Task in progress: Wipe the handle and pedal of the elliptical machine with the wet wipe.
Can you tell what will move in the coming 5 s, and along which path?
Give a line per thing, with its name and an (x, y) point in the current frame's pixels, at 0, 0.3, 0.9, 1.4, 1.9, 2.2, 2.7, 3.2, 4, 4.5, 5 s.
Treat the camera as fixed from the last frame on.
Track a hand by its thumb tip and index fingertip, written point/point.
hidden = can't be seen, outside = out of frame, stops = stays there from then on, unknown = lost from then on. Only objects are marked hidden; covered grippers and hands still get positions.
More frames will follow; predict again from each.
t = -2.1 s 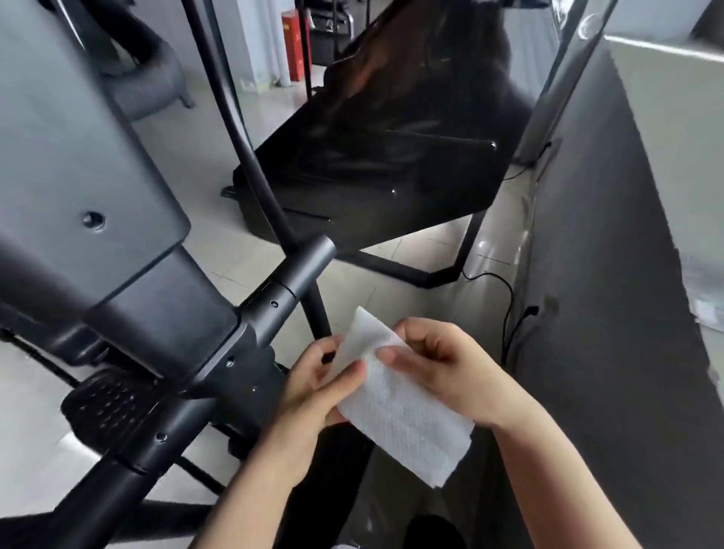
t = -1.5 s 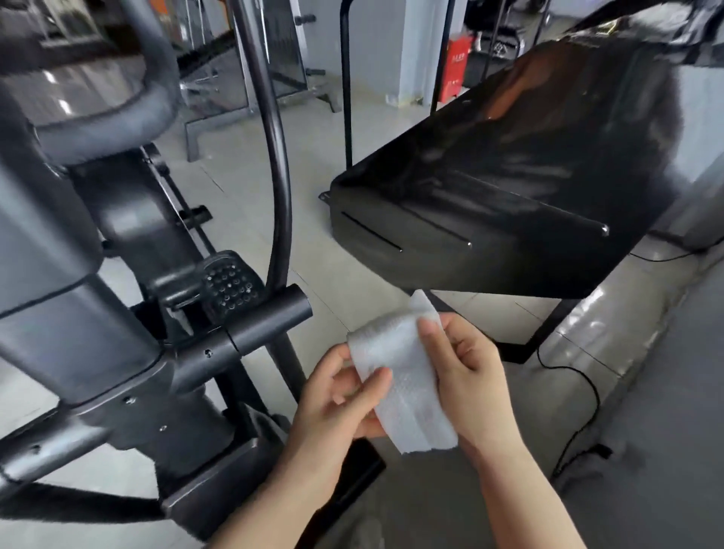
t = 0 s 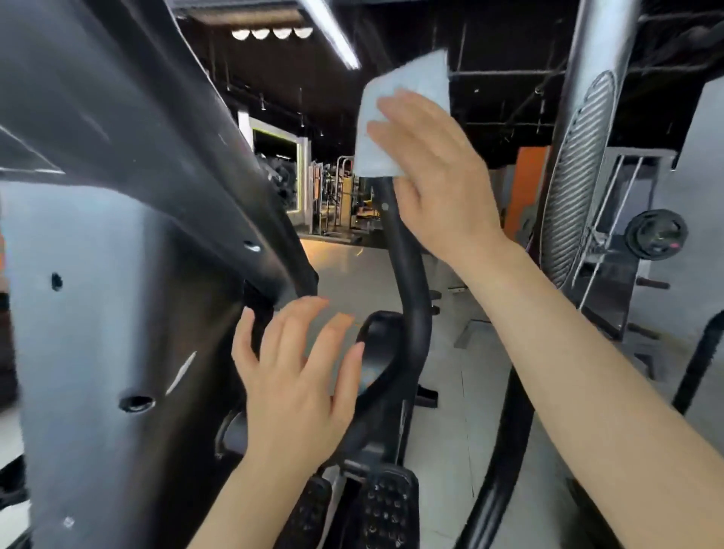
white wet wipe: (402, 111) (390, 179) (411, 358) (381, 261) (421, 256) (418, 344) (238, 448) (446, 429) (566, 388) (518, 264) outside
left hand: (348, 340)/(340, 323) (353, 343)/(343, 320) (320, 348)/(326, 341) (209, 402)/(215, 357) (227, 381)/(224, 329) (220, 386)/(231, 339) (129, 454)/(164, 391) (163, 507)/(208, 444) (401, 441)/(405, 381) (470, 250)/(470, 214) (421, 146)/(416, 106)
right hand: (409, 157)/(383, 130) (398, 220)/(375, 193) (404, 379)/(383, 363) (373, 295)/(353, 266) (413, 293)/(408, 266) (413, 372)/(394, 351) (200, 491)/(202, 454) (441, 440)/(430, 410) (606, 377)/(568, 354) (546, 293)/(534, 301) outside

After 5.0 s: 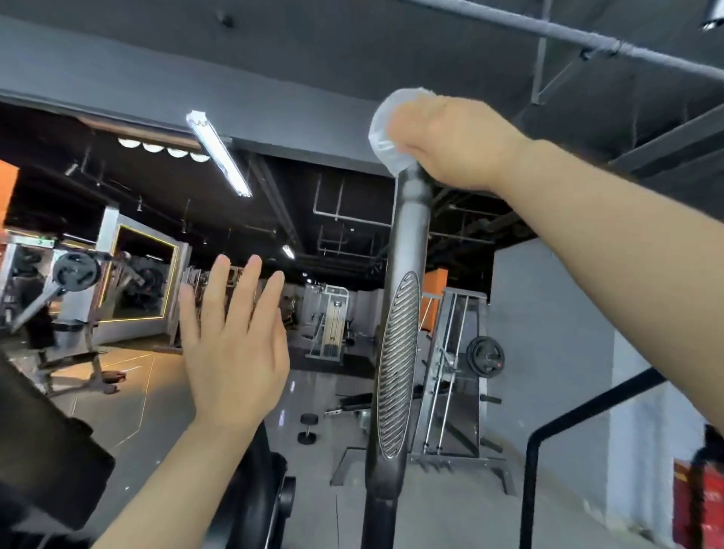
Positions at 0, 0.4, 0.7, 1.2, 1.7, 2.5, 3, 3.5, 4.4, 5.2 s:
white wet wipe: (396, 129) (385, 291) (429, 115) (413, 246) (416, 159) (400, 345) outside outside outside (359, 528)
left hand: (268, 307)/(267, 270) (286, 316)/(290, 275) (288, 316)/(293, 276) (296, 319)/(296, 285) (390, 337)/(408, 293) (385, 405)/(372, 363) outside outside outside (335, 484)/(330, 492)
right hand: (418, 144)/(398, 142) (399, 310)/(386, 301) (439, 103)/(430, 82) (439, 248)/(421, 260) (410, 186)/(411, 153) (404, 350)/(404, 307) outside outside outside (387, 536)/(363, 501)

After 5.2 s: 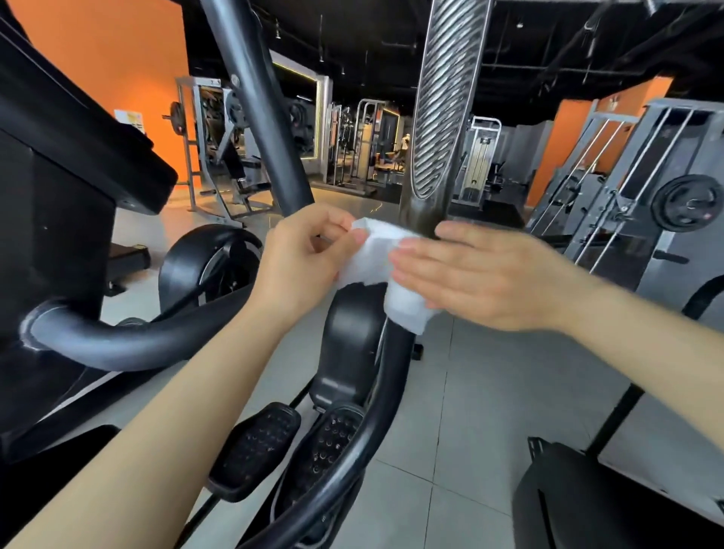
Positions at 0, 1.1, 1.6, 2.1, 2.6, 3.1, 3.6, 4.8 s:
white wet wipe: (388, 268) (381, 282) (366, 387) outside outside (274, 546) outside (99, 362)
left hand: (365, 225)/(358, 230) (247, 342)/(243, 294) (227, 435)/(241, 384) outside outside outside outside outside
right hand: (419, 283)/(398, 249) (396, 322)/(400, 292) (356, 437)/(379, 405) outside outside outside/(250, 542) outside (126, 334)/(121, 315)

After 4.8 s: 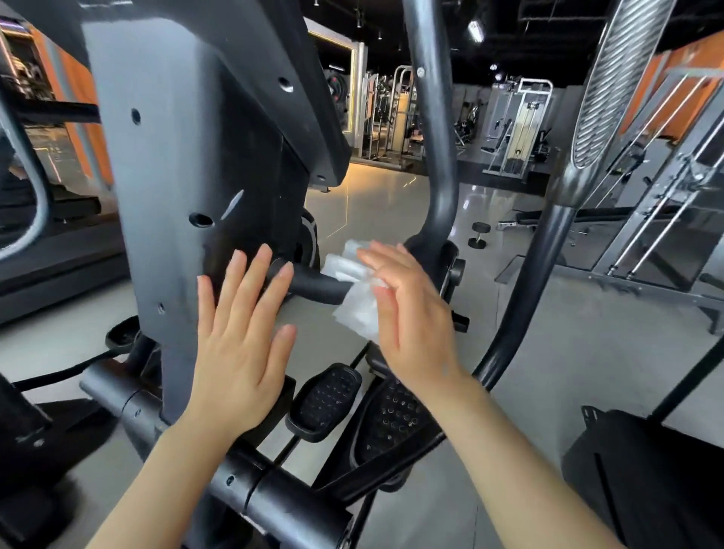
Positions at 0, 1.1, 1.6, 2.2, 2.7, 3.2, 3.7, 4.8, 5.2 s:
white wet wipe: (358, 290) (484, 359) (382, 465) (426, 418) (555, 428) (621, 433) (533, 345) (484, 295) (516, 281)
left hand: (283, 312)/(283, 256) (425, 440)/(427, 399) (333, 460)/(335, 426) (368, 485)/(378, 448) (533, 464)/(525, 435) (638, 443)/(623, 426) (517, 333)/(518, 343) (469, 302)/(471, 306) (521, 291)/(515, 292)
right hand: (379, 270)/(365, 258) (495, 357)/(480, 362) (401, 452)/(394, 457) (438, 439)/(426, 438) (559, 408)/(555, 411) (628, 418)/(617, 413) (524, 335)/(533, 336) (475, 291)/(482, 287) (506, 259)/(491, 273)

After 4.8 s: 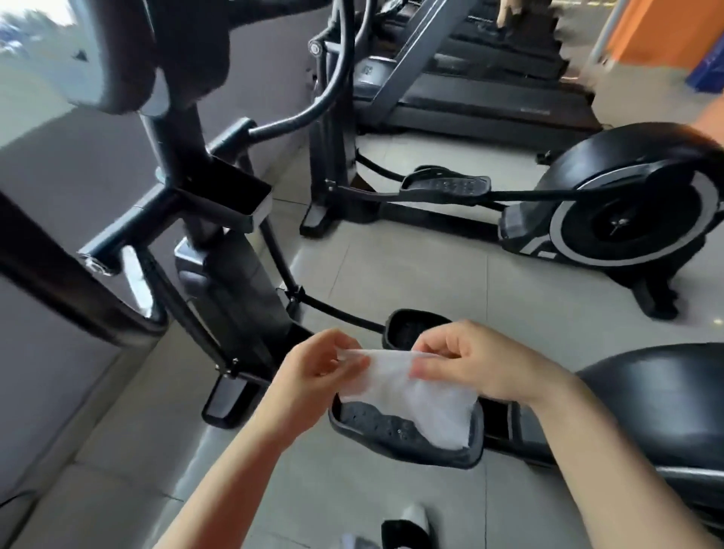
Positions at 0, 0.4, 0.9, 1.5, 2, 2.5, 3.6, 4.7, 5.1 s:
white wet wipe: (409, 392) (318, 387) outside hidden hidden hidden hidden hidden outside
left hand: (371, 355)/(362, 360) (271, 389)/(252, 366) unknown
right hand: (405, 367)/(415, 377) (340, 330)/(344, 329) unknown

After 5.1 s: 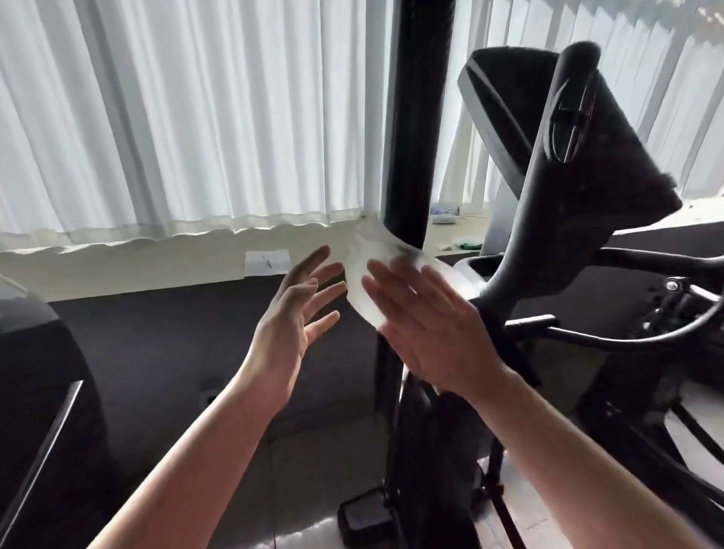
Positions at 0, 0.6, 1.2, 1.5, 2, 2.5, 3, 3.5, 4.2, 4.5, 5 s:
white wet wipe: (390, 272) (374, 396) (375, 389) (391, 416) (389, 420) (386, 424) (391, 390) (390, 407) (379, 436) (380, 365) (386, 341)
left hand: (316, 292)/(335, 249) (299, 371)/(326, 354) (304, 400)/(332, 377) (361, 395)/(373, 376) (398, 392)/(363, 368) (403, 380)/(379, 364) (375, 390)/(389, 379) (400, 391)/(378, 366) (386, 406)/(364, 374) (332, 399)/(328, 351) (285, 383)/(307, 333)
right hand: (377, 313)/(366, 271) (386, 394)/(366, 383) (374, 411)/(371, 384) (379, 425)/(387, 404) (389, 435)/(380, 402) (409, 409)/(384, 420) (399, 375)/(390, 386) (397, 389)/(387, 395) (403, 402)/(366, 420) (391, 339)/(390, 342) (371, 363)/(371, 336)

